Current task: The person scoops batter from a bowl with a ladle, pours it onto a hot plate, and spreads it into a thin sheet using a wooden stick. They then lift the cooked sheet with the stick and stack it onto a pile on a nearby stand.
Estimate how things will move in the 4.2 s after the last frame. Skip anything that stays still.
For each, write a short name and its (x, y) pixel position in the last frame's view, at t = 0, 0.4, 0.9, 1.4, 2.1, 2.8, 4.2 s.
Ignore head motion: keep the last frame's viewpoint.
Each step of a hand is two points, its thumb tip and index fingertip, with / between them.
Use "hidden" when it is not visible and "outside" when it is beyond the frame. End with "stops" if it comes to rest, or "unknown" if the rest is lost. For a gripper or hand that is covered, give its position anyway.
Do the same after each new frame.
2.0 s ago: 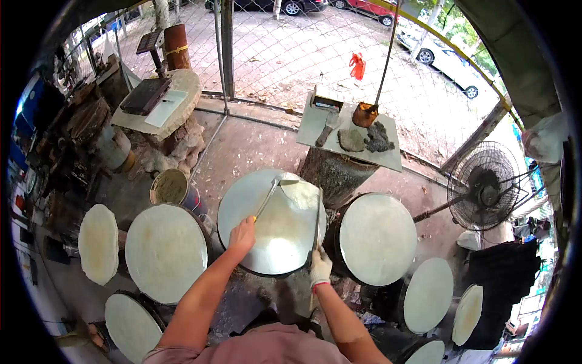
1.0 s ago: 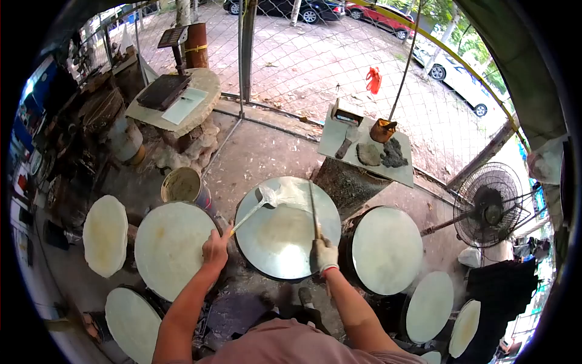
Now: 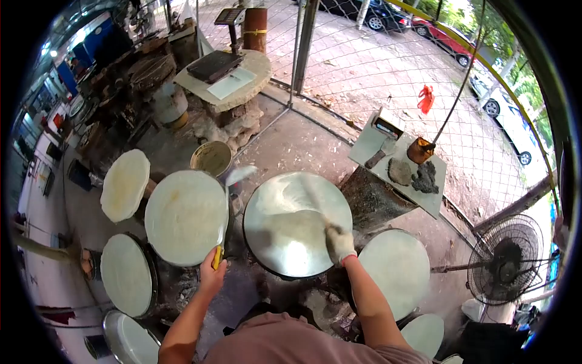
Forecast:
metal ladle with yellow handle: (226, 205) (208, 227) (193, 260) (203, 284) (170, 293) (148, 304) (238, 321)
long flat wooden stick: (323, 217) (316, 210) (310, 225) (312, 244) (261, 291) (255, 289) (347, 243)
left hand: (222, 261)/(219, 249) (226, 277)/(225, 269) (219, 298)/(216, 290) (230, 319)/(226, 310) (177, 327)/(180, 320) (154, 335)/(158, 331) (240, 356)/(244, 348)
right hand: (326, 230)/(325, 227) (317, 226)/(316, 224) (316, 224)/(311, 221) (330, 246)/(325, 242) (259, 297)/(259, 291) (249, 292)/(251, 289) (347, 255)/(348, 253)

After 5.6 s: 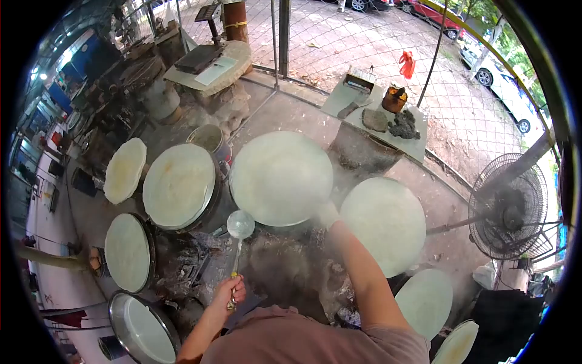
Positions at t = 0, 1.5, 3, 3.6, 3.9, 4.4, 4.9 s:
metal ladle with yellow handle: (238, 250) (124, 306) (116, 342) (97, 304) (97, 296) (99, 299) (101, 305)
long flat wooden stick: hidden (179, 245) (60, 222) (134, 148) (139, 159) (140, 217) (100, 155)
thin round cooked sheet: (127, 252) (127, 252) (92, 226) (124, 171) stops
thin round cooked sheet: (179, 186) (179, 186) (179, 186) (179, 186) (179, 186) (179, 186) (146, 147)
left hand: (238, 277)/(239, 279) (139, 319)/(140, 320) (123, 348)/(123, 346) (103, 312)/(104, 310) (102, 305)/(104, 303) (104, 309)/(105, 307) (106, 313)/(108, 311)
right hand: (311, 208)/(310, 200) (184, 264)/(188, 262) (65, 224)/(67, 218) (131, 157)/(132, 159) (131, 157)/(137, 154) (146, 218)/(146, 211) (102, 155)/(105, 149)

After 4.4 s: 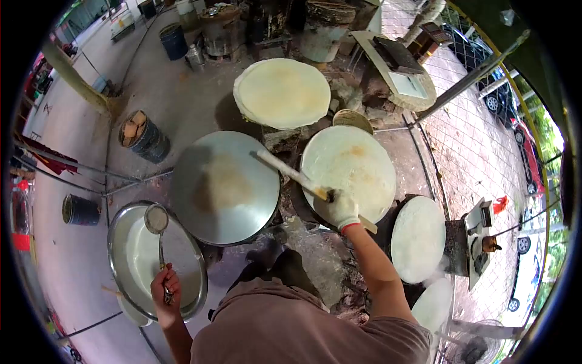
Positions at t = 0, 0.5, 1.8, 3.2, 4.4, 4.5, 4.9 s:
metal ladle with yellow handle: (161, 246) (158, 254) (179, 220) (170, 228) (172, 278) (174, 287) (178, 294)
long flat wooden stick: (316, 190) (372, 101) (390, 207) (289, 98) (161, 320) (174, 324) (201, 321)
thin round cooked sheet: (349, 173) (381, 131) (345, 175) (288, 83) (281, 92) stops
left hand: (164, 269)/(169, 265) (164, 273)/(168, 269) (175, 243)/(182, 242) (178, 252)/(181, 249) (178, 307)/(189, 309) (182, 315)/(190, 316) (184, 315)/(189, 314)
right hand: (328, 201)/(331, 191) (386, 112)/(389, 107) (387, 202)/(384, 207) (295, 97)/(297, 93) (184, 317)/(174, 298) (199, 327)/(188, 315) (309, 253)/(310, 253)

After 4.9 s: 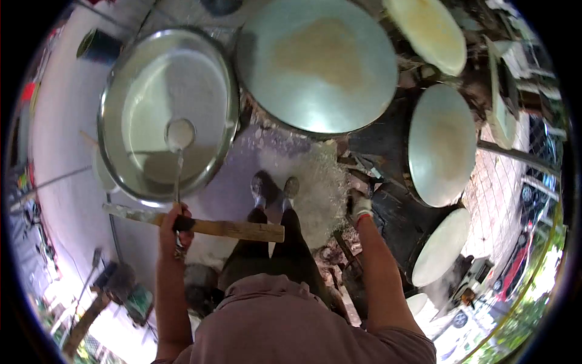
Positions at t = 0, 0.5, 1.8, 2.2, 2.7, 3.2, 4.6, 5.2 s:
metal ladle with yellow handle: (179, 168) (201, 178) (203, 195) (194, 200) (137, 181) (158, 134) (454, 225) (483, 184)
long flat wooden stick: (195, 225) (230, 239) (232, 251) (212, 244) (192, 148) (189, 132) (403, 250) (456, 225)
left hand: (174, 206)/(183, 207) (194, 214)/(207, 210) (201, 230)/(212, 227) (207, 233)/(215, 233) (150, 210)/(154, 213) (167, 174)/(166, 178) (419, 244)/(411, 261) (463, 199)/(462, 192)
right hand: (351, 191)/(349, 191) (373, 167)/(372, 171) (371, 166)/(370, 171) (265, 234)/(258, 217) (199, 174)/(216, 175) (193, 141)/(204, 142) (394, 272)/(401, 258) (451, 234)/(451, 228)

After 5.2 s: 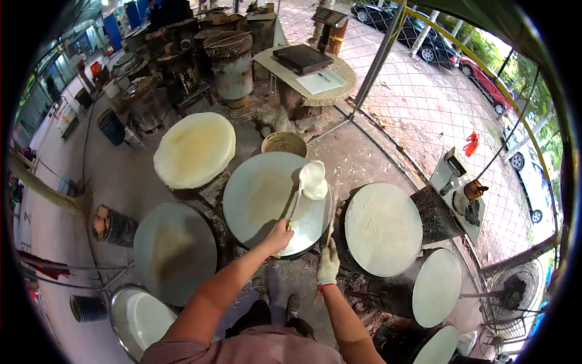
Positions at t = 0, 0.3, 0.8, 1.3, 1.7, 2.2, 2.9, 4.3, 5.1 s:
metal ladle with yellow handle: (298, 198) (283, 175) (253, 164) (239, 173) (226, 192) (219, 218) (197, 225) (246, 260) (131, 309)
long flat wooden stick: (329, 237) (307, 217) (304, 214) (280, 202) (278, 203) (295, 197) (298, 198) (303, 243) (257, 272)
left hand: (293, 232)/(290, 228) (264, 208)/(263, 202) (235, 196)/(233, 191) (204, 209)/(213, 189) (190, 231)/(198, 211) (192, 262)/(197, 243) (215, 264)/(217, 266) (245, 312)/(239, 307) (151, 346)/(154, 342)
right hand: (330, 249)/(333, 240) (308, 231)/(313, 226) (303, 224)/(306, 220) (284, 210)/(283, 206) (285, 209)/(284, 207) (300, 203)/(299, 201) (297, 199)/(295, 202) (317, 246)/(315, 247) (252, 279)/(254, 276)

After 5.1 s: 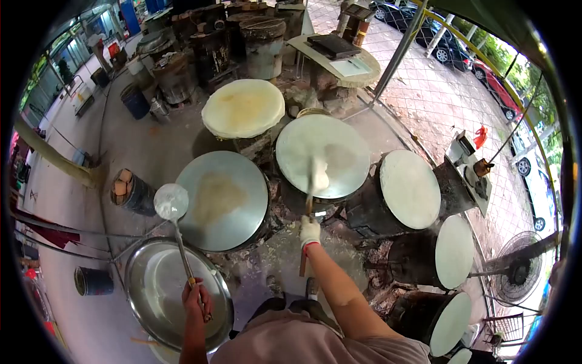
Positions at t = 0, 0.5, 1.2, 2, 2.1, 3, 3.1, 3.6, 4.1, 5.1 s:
metal ladle with yellow handle: (179, 238) (208, 242) (331, 217) (297, 214) (298, 210) (332, 217) (329, 217) (335, 186) (347, 173) (214, 176)
long flat wooden stick: (308, 211) (333, 215) (371, 193) (370, 183) (364, 179) (357, 173) (360, 163) (348, 208) (350, 197) (265, 204)
left hand: (195, 285)/(200, 280) (229, 291)/(226, 280) (341, 262)/(340, 256) (302, 259)/(303, 251) (300, 255)/(302, 248) (332, 245)/(335, 245) (330, 242)/(333, 245) (346, 202)/(343, 204) (348, 197)/(351, 200) (213, 213)/(208, 205)
right hand: (304, 216)/(304, 217) (328, 219)/(326, 220) (374, 199)/(372, 201) (370, 188)/(368, 186) (368, 187)/(365, 184) (361, 177)/(357, 176) (364, 167)/(361, 167) (350, 209)/(345, 211) (358, 199)/(356, 193) (265, 215)/(269, 207)

